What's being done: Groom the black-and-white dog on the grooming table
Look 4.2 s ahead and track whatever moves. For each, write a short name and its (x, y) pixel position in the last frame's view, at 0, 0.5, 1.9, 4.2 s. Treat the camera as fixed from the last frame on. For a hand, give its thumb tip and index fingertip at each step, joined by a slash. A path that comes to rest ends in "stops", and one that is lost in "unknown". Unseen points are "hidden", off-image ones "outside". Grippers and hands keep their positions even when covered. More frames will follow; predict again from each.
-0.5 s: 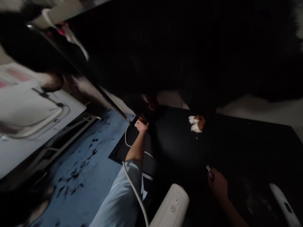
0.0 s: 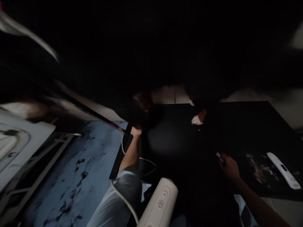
pink and blue nail clippers: (220, 158) (180, 146) (172, 133) (174, 141)
black-and-white dog: (160, 50) (158, 57) (196, 34) (188, 56)
right hand: (219, 159)/(219, 155) (177, 149)/(176, 141) (164, 140)/(164, 130) (176, 143)/(168, 137)

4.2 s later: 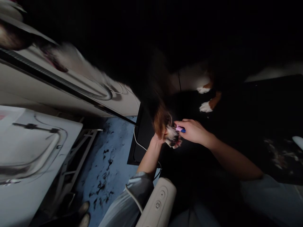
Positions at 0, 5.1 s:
pink and blue nail clippers: (179, 129) (193, 138)
black-and-white dog: (185, 32) (157, 37)
left hand: (169, 132)/(175, 127) (157, 114)/(156, 113)
right hand: (181, 131)/(173, 125) (193, 139)/(192, 134)

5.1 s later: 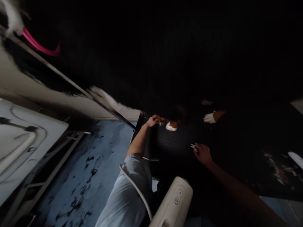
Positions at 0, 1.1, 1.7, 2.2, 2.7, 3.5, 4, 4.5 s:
pink and blue nail clippers: (195, 148) (177, 138) (161, 133) (161, 129) (161, 128) (184, 147) (207, 153) (236, 159)
black-and-white dog: (170, 50) (148, 66) (149, 75) (149, 74) (149, 73) (156, 58) (180, 54) (180, 54)
right hand: (195, 149)/(194, 143) (175, 141)/(175, 135) (159, 130)/(160, 128) (159, 129)/(161, 128) (158, 129)/(161, 128) (184, 148)/(185, 145) (221, 153)/(227, 145) (253, 196)/(260, 190)

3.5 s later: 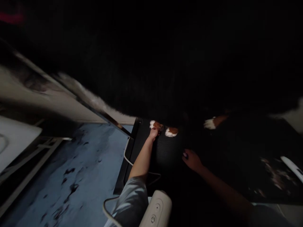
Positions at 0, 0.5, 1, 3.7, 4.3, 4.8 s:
pink and blue nail clippers: (185, 155) (209, 160) (236, 165) stops
slicker brush with orange handle: hidden hidden hidden (195, 214) outside outside
black-and-white dog: (175, 57) (144, 33) stops
right hand: (185, 156)/(185, 152) (223, 159)/(228, 151) (256, 204)/(261, 197) outside/(196, 218) outside outside

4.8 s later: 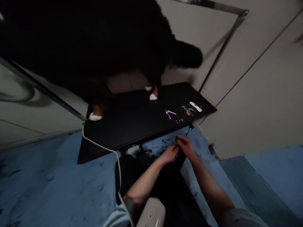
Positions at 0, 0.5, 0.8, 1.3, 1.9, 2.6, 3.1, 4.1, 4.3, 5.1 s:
slicker brush with orange handle: (177, 141) (144, 115) (110, 100) (137, 73) (101, 47) (129, 30) (112, 31) (145, 71) (149, 77) hidden
left hand: (181, 147)/(179, 151) (142, 118)/(146, 122) (101, 114)/(111, 115) (46, 38)/(58, 41) (76, 24)/(73, 22) (32, 19)/(29, 20) (22, 12)/(25, 14) unknown
right hand: (177, 141)/(176, 138) (148, 115)/(146, 121) (106, 102)/(110, 109) (131, 71)/(129, 71) (121, 55)/(117, 53) (129, 35)/(130, 38) (118, 36)/(116, 35) (147, 73)/(148, 77) (150, 77)/(151, 83) unknown

